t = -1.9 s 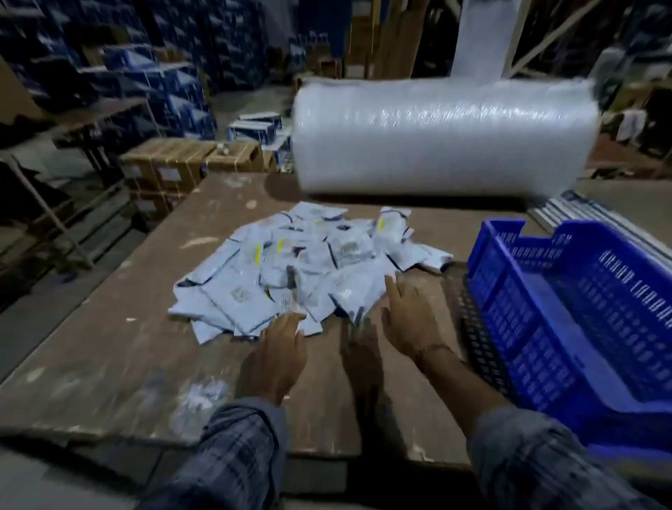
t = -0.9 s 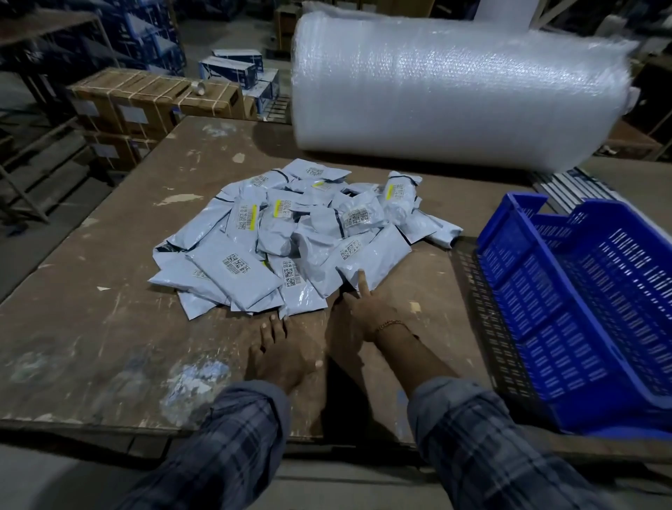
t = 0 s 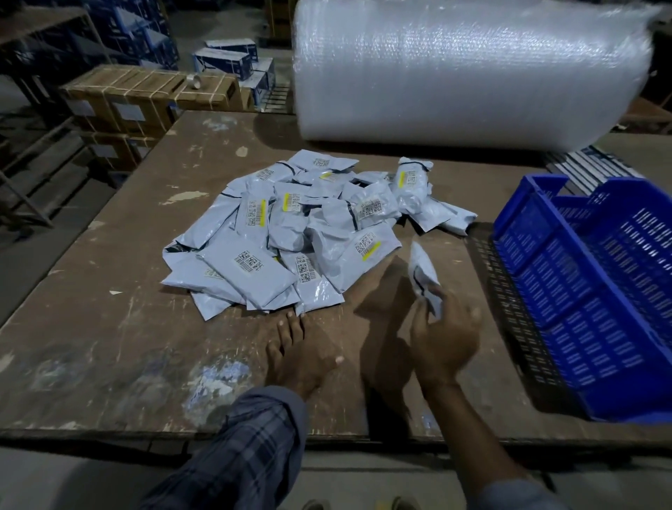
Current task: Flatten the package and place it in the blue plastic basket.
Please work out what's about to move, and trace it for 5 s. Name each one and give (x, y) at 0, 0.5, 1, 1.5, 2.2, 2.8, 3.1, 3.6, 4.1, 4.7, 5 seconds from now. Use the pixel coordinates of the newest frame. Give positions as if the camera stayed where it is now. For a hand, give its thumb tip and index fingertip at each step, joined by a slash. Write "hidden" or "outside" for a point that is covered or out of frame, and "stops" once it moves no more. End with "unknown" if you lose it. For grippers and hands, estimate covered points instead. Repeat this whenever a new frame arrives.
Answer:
white mailer package with yellow-striped label and black band: (424, 278) (429, 343) (405, 361) (401, 360) (398, 358) (398, 359) (400, 363) (401, 365) stops
left hand: (344, 353)/(300, 313) (339, 343)/(319, 325) (383, 349)/(376, 324) (383, 350)/(376, 322) (384, 338)/(375, 314) (383, 339)/(375, 311) (388, 355)/(385, 323) (387, 356)/(383, 324) (384, 342)/(373, 311) (397, 343)/(377, 321) (390, 345)/(382, 319)
right hand: (430, 300)/(436, 287) (481, 354)/(484, 352) (429, 342)/(435, 329) (419, 345)/(419, 328) (416, 346)/(421, 323) (413, 349)/(419, 324) (414, 338)/(421, 318) (412, 349)/(420, 325) (415, 346)/(431, 329) (413, 347)/(419, 320) (415, 357)/(427, 333)

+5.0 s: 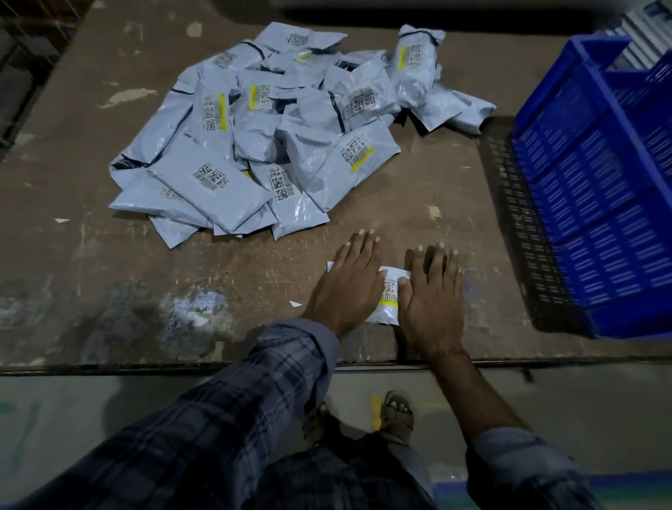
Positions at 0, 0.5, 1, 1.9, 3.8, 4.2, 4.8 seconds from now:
white mailer package with yellow-striped label and black band: (391, 294) (387, 294) (389, 292) (409, 300) (607, 111) (610, 107) (634, 99)
left hand: (381, 268)/(373, 240) (394, 294)/(368, 241) (378, 275)/(369, 238) (358, 247)/(361, 246) unknown
right hand: (409, 281)/(425, 254) (408, 270)/(424, 247) (408, 268)/(420, 242) (424, 302)/(439, 286) (629, 122)/(634, 111) (629, 116)/(631, 103) (643, 80)/(655, 66)

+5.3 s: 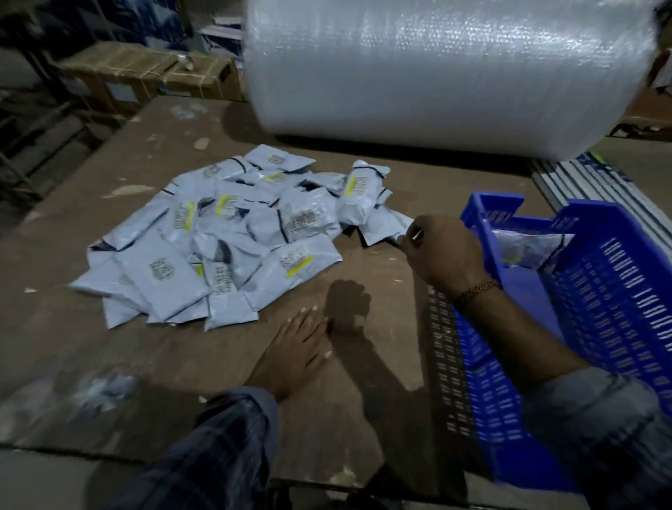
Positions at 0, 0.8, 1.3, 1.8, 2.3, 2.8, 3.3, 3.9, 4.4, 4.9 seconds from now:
white mailer package with yellow-striped label: (294, 265) (313, 281) (323, 342) (324, 360) (316, 366) (317, 366) (317, 365) (320, 366) (324, 371) (322, 371)
left hand: (328, 349)/(324, 316) (247, 357)/(255, 328) (242, 357)/(255, 330) (244, 354)/(256, 330) (298, 348)/(300, 315) (300, 350)/(309, 323) (302, 352)/(312, 325) (301, 364)/(313, 336) (303, 356)/(311, 331) (301, 341)/(303, 314)
right hand: (403, 236)/(412, 240) (291, 305)/(291, 276) (304, 360)/(326, 331) (317, 372)/(340, 347) (330, 356)/(350, 337) (332, 360)/(344, 337) (333, 356)/(346, 331) (335, 353)/(348, 331) (347, 355)/(381, 345) (347, 364)/(371, 340)

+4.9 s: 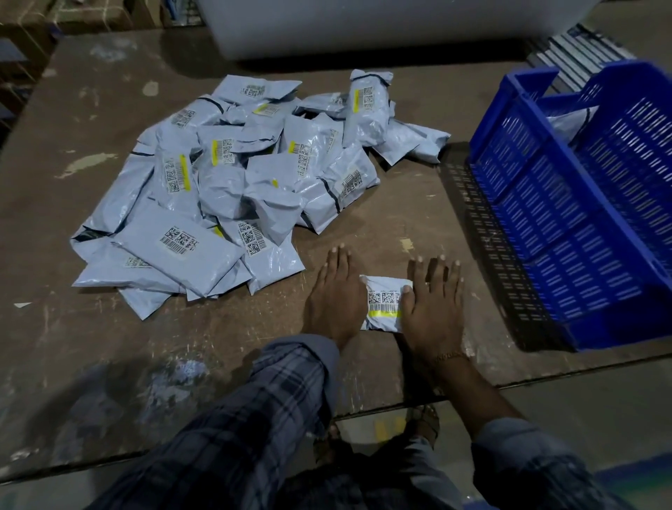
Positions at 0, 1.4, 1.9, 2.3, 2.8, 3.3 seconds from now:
left hand: (358, 278)/(348, 253) (379, 309)/(374, 271) (376, 306)/(368, 269) (375, 298)/(363, 260) (377, 308)/(371, 272) (364, 293)/(339, 267)
right hand: (411, 288)/(427, 260) (403, 284)/(419, 258) (403, 287)/(418, 259) (404, 295)/(416, 263) (400, 293)/(408, 262) (401, 319)/(415, 298)

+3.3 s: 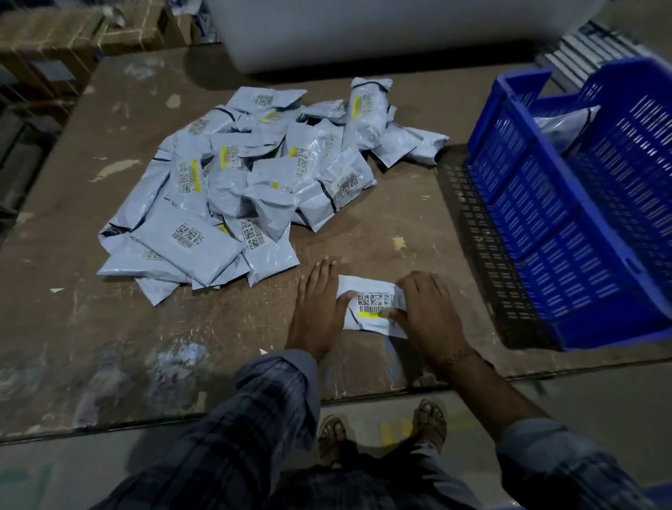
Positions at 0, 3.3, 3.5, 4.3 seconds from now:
white mailer package with yellow-striped label: (375, 306) (567, 135) (559, 130) (559, 130)
right hand: (387, 313)/(401, 293) (580, 137)/(576, 115) (554, 122)/(563, 108) (364, 199)/(359, 173)

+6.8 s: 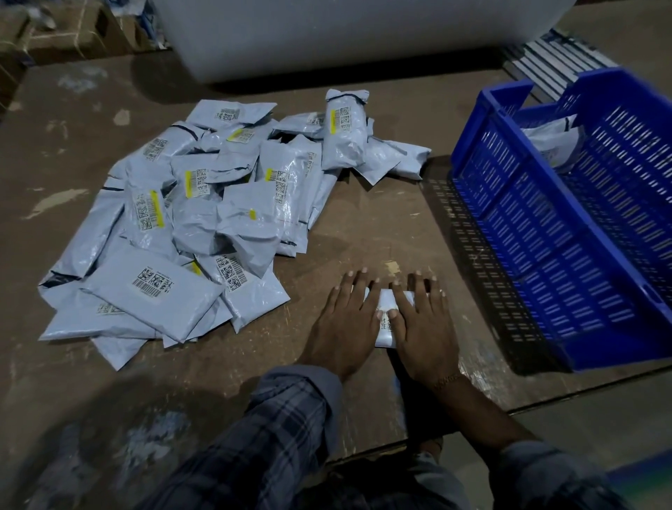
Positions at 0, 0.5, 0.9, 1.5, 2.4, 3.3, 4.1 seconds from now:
left hand: (376, 309)/(371, 280) (377, 312)/(371, 282) (377, 312)/(371, 280) (376, 315)/(378, 286) (377, 325)/(375, 291) (376, 322)/(370, 286) (362, 312)/(345, 281)
right hand: (398, 310)/(402, 283) (397, 308)/(401, 279) (398, 314)/(403, 284) (399, 321)/(402, 286) (404, 304)/(416, 273) (404, 310)/(414, 281) (396, 327)/(406, 297)

